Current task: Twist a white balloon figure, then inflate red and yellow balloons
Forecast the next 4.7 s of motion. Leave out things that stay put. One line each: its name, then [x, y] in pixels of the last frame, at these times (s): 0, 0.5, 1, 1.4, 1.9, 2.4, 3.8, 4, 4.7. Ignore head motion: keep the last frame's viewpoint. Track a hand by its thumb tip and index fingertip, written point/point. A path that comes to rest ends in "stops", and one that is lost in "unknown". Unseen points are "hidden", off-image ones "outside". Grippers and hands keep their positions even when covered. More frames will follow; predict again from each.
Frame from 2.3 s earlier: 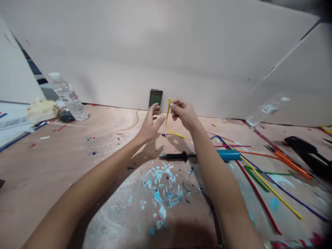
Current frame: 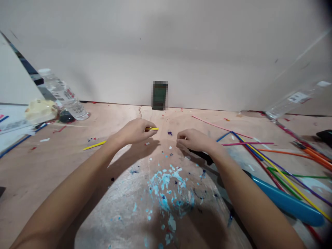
yellow twisting balloon: [103, 143] [102, 146] [101, 147] [99, 147] [101, 148] [104, 147] [103, 149] [103, 150] [103, 152]
blue and black balloon hand pump: [257, 183] [234, 160] [226, 159] [229, 155] [227, 149] [230, 148] [229, 152] [230, 152] [235, 153]
left hand: [156, 131]/[156, 133] [156, 138]/[158, 140] [157, 134]/[153, 137] [159, 131]/[157, 135] [161, 136]/[161, 135] [163, 132]/[163, 130] [164, 136]/[165, 135] [164, 136]/[165, 135] [168, 138]/[168, 137]
right hand: [181, 145]/[182, 147] [173, 136]/[173, 137] [169, 137]/[169, 138] [170, 135]/[166, 133] [171, 137]/[165, 135] [174, 134]/[170, 132] [171, 138]/[166, 137] [170, 138]/[164, 137] [167, 139]/[168, 141]

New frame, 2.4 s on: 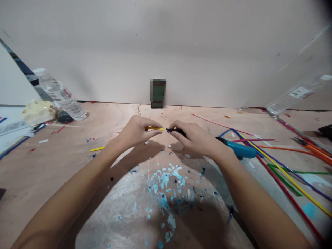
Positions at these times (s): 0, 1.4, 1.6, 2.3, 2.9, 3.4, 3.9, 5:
yellow twisting balloon: [101, 148] [101, 150] [101, 151] [101, 153] [104, 154] [135, 154] [101, 158] [131, 120]
blue and black balloon hand pump: [229, 147] [227, 149] [228, 149] [231, 151] [229, 150] [228, 147] [228, 150] [228, 154]
left hand: [161, 131]/[161, 128] [163, 135]/[163, 134] [162, 135]/[163, 134] [166, 137]/[167, 136] [169, 136]/[168, 133] [168, 137]/[166, 135] [163, 137]/[164, 136] [137, 121]/[134, 114]
right hand: [172, 133]/[169, 131] [169, 137]/[164, 136] [169, 137]/[163, 136] [165, 138]/[166, 140] [169, 135]/[166, 137] [169, 135]/[167, 138] [168, 136]/[164, 138] [164, 140]/[161, 142]

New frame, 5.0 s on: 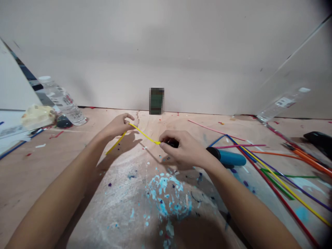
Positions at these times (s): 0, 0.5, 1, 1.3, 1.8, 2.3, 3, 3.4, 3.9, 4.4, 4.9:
yellow twisting balloon: [131, 125] [146, 118] [175, 66] [182, 110] [159, 90] [179, 75] hidden [188, 146] [161, 98] [159, 82] [176, 14]
blue and black balloon hand pump: [220, 156] [187, 164] [160, 150] [155, 151] [156, 171] [161, 189] [159, 199] [160, 193] [156, 182] [158, 194] [157, 178]
left hand: [136, 126]/[133, 120] [134, 110]/[132, 99] [150, 101]/[151, 89] [181, 55]/[184, 42] [200, 19]/[193, 22] unknown
right hand: [162, 144]/[159, 146] [162, 60]/[163, 71] [206, 13]/[198, 36] [200, 12]/[198, 32] outside/[199, 17] unknown

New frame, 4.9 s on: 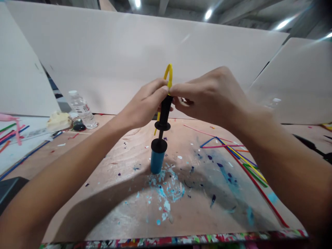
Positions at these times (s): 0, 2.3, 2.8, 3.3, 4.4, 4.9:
yellow twisting balloon: [166, 75] [103, 134] [103, 134] [103, 133] [99, 135] [97, 141]
blue and black balloon hand pump: [158, 150] [152, 136] [152, 136] [153, 136] [147, 135] [156, 135]
left hand: [170, 87]/[172, 90] [124, 125]/[124, 124] [124, 124]/[124, 126] [125, 124]/[125, 125] [112, 115]/[112, 118] [115, 117]/[115, 120]
right hand: [180, 95]/[181, 101] [167, 135]/[169, 138] [166, 136]/[168, 138] [166, 136]/[168, 138] [162, 143]/[159, 140] [171, 140]/[169, 138]

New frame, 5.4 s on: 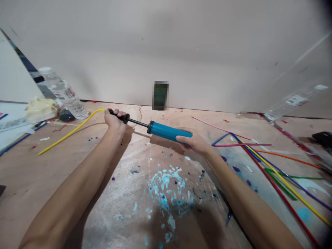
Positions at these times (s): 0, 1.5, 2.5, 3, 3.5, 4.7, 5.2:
yellow twisting balloon: [77, 129] [101, 121] [88, 119] [84, 119] hidden [113, 101] [122, 105]
blue and black balloon hand pump: [157, 129] [150, 140] [134, 162] [136, 165] [150, 145] [149, 136] [155, 147]
left hand: [112, 106]/[114, 111] [131, 111]/[131, 113] [117, 104]/[112, 106] [115, 107]/[109, 108] unknown
right hand: [175, 138]/[172, 131] [155, 159]/[153, 146] [145, 170]/[132, 183] [149, 217]/[129, 218] [160, 159]/[159, 163] [156, 152]/[150, 133] [162, 165]/[159, 142]

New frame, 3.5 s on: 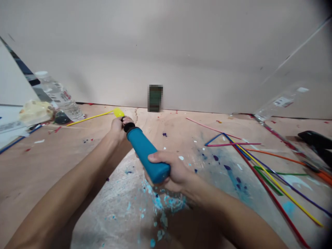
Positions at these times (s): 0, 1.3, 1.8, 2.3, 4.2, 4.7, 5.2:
yellow twisting balloon: hidden [108, 104] [117, 108] [115, 112] [16, 148] [34, 156] outside
blue and black balloon hand pump: [142, 145] [143, 137] [149, 147] [154, 161] outside outside outside
right hand: [150, 158]/[150, 162] [149, 152]/[144, 134] [155, 164]/[153, 143] [159, 181]/[160, 157] unknown

